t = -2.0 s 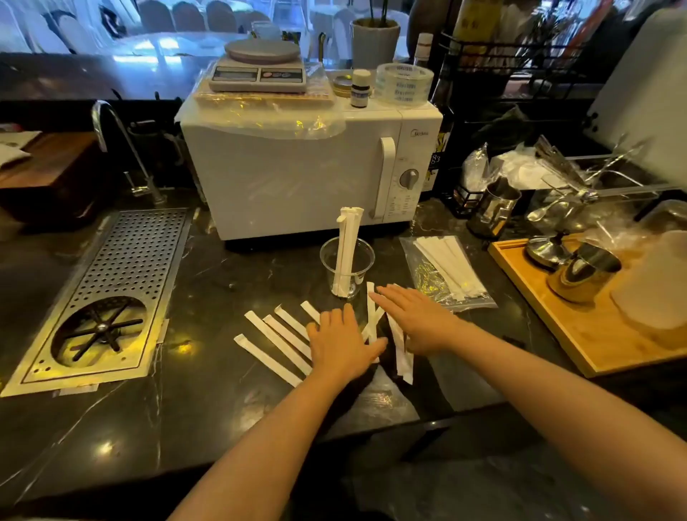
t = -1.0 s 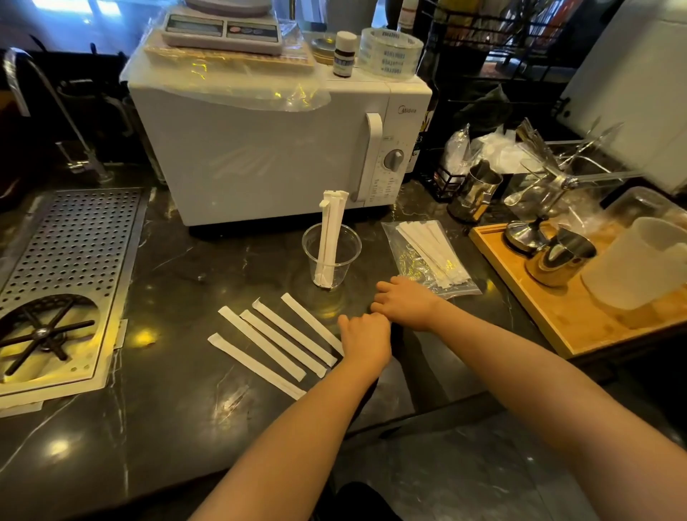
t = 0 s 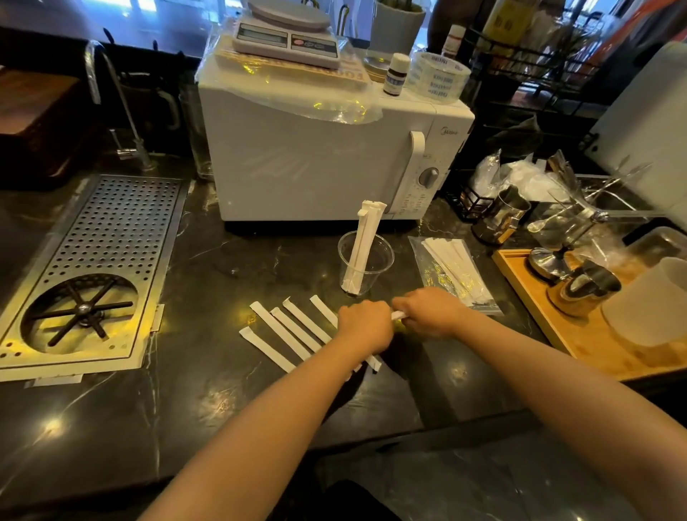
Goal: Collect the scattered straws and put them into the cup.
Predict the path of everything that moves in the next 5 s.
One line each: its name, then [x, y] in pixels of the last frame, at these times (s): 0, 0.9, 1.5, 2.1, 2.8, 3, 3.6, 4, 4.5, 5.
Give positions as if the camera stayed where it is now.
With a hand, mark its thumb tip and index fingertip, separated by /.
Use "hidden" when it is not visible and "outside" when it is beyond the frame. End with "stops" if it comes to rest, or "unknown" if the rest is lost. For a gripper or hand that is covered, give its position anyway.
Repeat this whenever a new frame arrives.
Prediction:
bunch of paper-wrapped straws: [395, 316] [274, 284] [241, 280] [236, 327] [236, 327] [236, 329] [249, 321] [278, 305] [300, 295] [322, 291]
bunch of paper-wrapped straws: [297, 335] [297, 335] [297, 335] [297, 347] [300, 344] [304, 345] [306, 336] [307, 307] [323, 293] [339, 288]
left hand: [383, 319]/[379, 316] [287, 254]/[302, 276] [245, 251]/[254, 266] [237, 290]/[245, 309] [236, 291]/[244, 309] [239, 293]/[243, 312] [257, 288]/[260, 301] [303, 279]/[300, 279] [330, 277]/[327, 271] [346, 279]/[348, 267]
right hand: [400, 315]/[400, 311] [252, 287]/[251, 306] [270, 320]/[293, 282] [283, 361]/[321, 307] [288, 362]/[309, 321] [297, 356]/[304, 324] [300, 330]/[310, 323] [297, 307]/[277, 290] [310, 298]/[294, 279] [322, 294]/[302, 273]

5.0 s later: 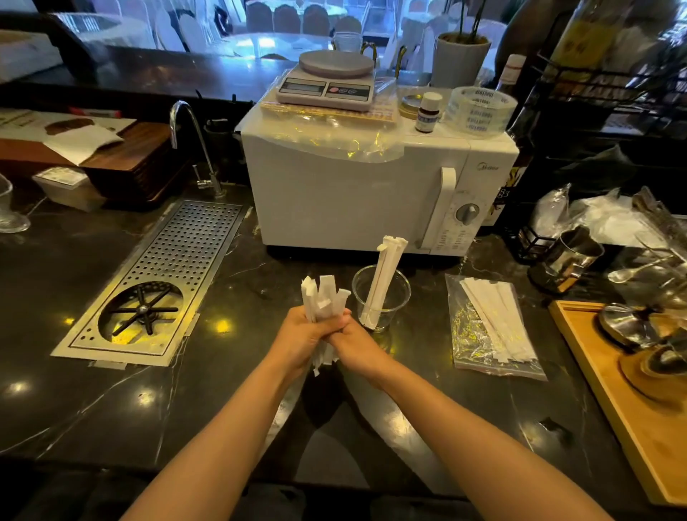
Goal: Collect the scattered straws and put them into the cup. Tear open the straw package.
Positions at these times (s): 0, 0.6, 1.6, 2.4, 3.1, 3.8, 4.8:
bunch of paper-wrapped straws: [318, 322] [321, 334] [388, 231] [379, 280] [375, 276] stops
bunch of paper-wrapped straws: [332, 322] [331, 333] [397, 229] [386, 278] stops
left hand: [345, 314]/[347, 302] [349, 332]/[352, 313] [408, 207]/[415, 202] [382, 244]/[393, 228] [387, 262]/[383, 217] [513, 325]/[513, 274] [479, 351]/[479, 351]
right hand: [317, 326]/[306, 302] [313, 357]/[302, 328] [378, 224]/[370, 214] [384, 250]/[381, 239] [383, 275]/[402, 223] [507, 323]/[547, 276] [522, 360]/[518, 358]

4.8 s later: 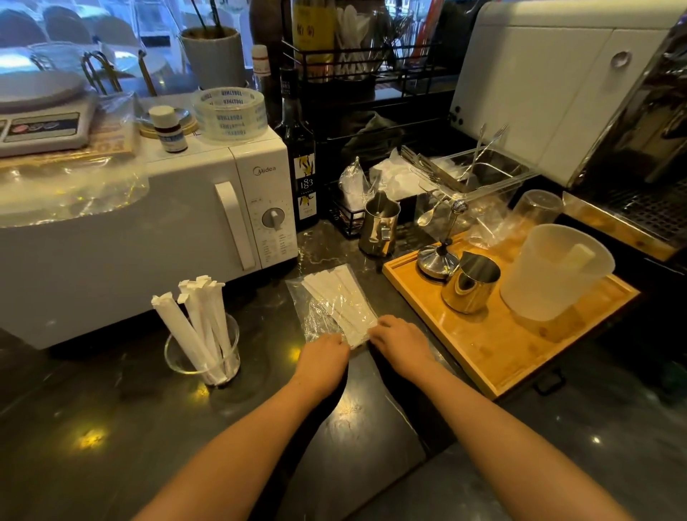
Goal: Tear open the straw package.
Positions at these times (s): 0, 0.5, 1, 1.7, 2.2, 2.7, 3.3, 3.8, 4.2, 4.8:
clear plastic zip bag: [335, 308] [326, 318] [284, 371] [146, 428] [140, 435] [147, 427] [144, 429] [138, 432] [136, 426] [122, 437]
bundle of thin white wrapped straws: [341, 304] [331, 315] [286, 381] [161, 443] [155, 460] [162, 453] [158, 456] [153, 460] [148, 460] [123, 453]
left hand: [334, 349]/[336, 346] [320, 330]/[327, 326] [263, 322]/[270, 321] [111, 380]/[119, 442] [88, 380]/[114, 431] [89, 378]/[127, 407] [87, 391]/[104, 420] [91, 388]/[110, 422] [87, 383]/[102, 424] [7, 426]/outside
right hand: [372, 336]/[371, 333] [351, 339]/[346, 339] [269, 338]/[276, 353] [98, 420]/[116, 433] [52, 450]/[86, 451] [48, 425]/[90, 445] [69, 400]/[78, 444] [80, 414]/[80, 446] [95, 390]/[90, 429] [168, 379]/[175, 403]

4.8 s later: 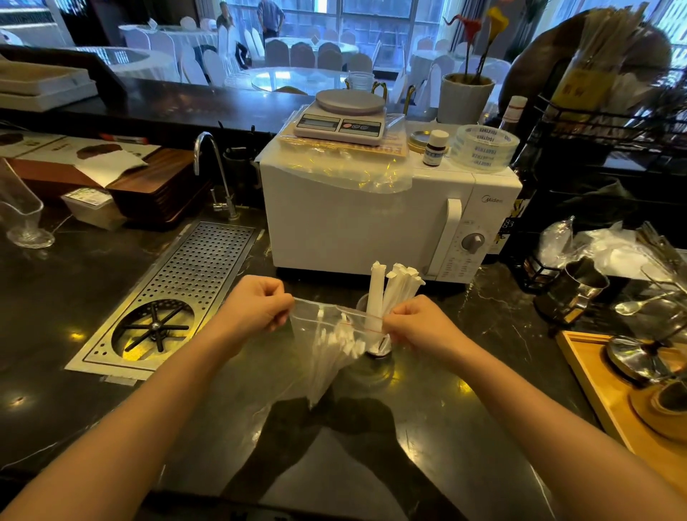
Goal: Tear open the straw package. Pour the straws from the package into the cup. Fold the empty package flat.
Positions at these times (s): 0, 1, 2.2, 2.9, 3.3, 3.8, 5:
clear plastic zip bag: [333, 346] [333, 344] [394, 240] [393, 261] [399, 247] [422, 205] [524, 282]
bundle of thin white wrapped straws: [332, 357] [324, 350] [396, 232] [393, 272] [396, 298] stops
left hand: [295, 299]/[286, 310] [348, 301]/[332, 311] [402, 232]/[410, 219] [402, 246]/[406, 230] [402, 241]/[408, 228] [411, 191]/[424, 189] [507, 253]/[495, 264]
right hand: [380, 324]/[391, 341] [313, 284]/[291, 299] [392, 227]/[390, 211] [395, 249]/[392, 218] [403, 242]/[404, 206] [436, 207]/[440, 174] [578, 330]/[578, 338]

